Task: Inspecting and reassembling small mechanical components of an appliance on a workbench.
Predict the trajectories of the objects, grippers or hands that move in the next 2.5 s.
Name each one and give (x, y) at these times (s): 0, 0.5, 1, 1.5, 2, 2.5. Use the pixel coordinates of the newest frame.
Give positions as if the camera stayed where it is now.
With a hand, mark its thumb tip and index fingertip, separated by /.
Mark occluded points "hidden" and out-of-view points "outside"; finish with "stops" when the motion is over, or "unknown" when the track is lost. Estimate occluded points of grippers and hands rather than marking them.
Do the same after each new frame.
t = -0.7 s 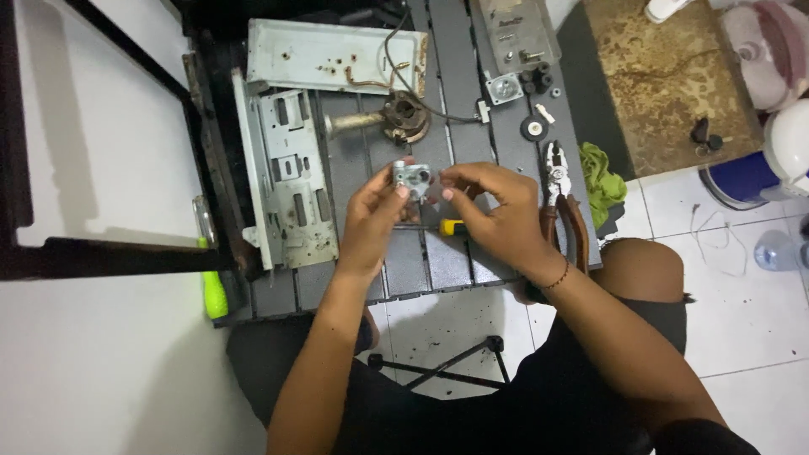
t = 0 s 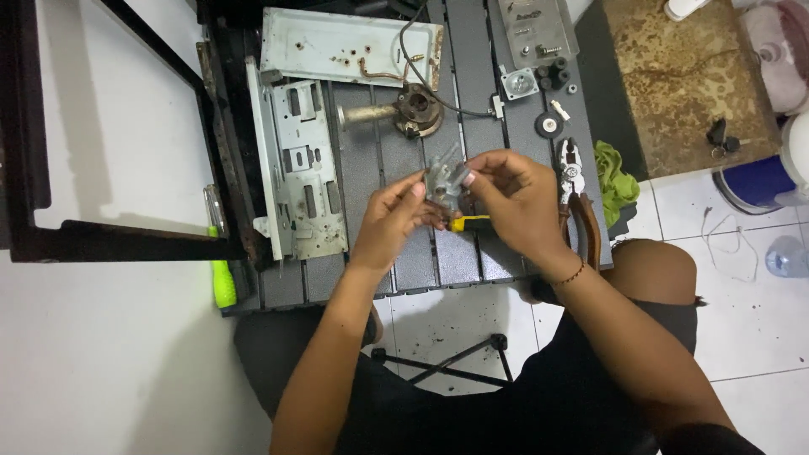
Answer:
silver metal gas valve body: (444, 181) (435, 183) (429, 178) (439, 180) (410, 171) (409, 166)
left hand: (428, 189)/(440, 173) (447, 209)/(432, 157) (418, 191)/(418, 155) (430, 192)/(431, 158) (388, 168)/(417, 169) (390, 169)/(412, 169)
right hand: (466, 174)/(468, 165) (457, 180)/(459, 182) (445, 203)/(441, 164) (459, 181)/(452, 168) (535, 41)/(541, 35) (538, 32)/(540, 31)

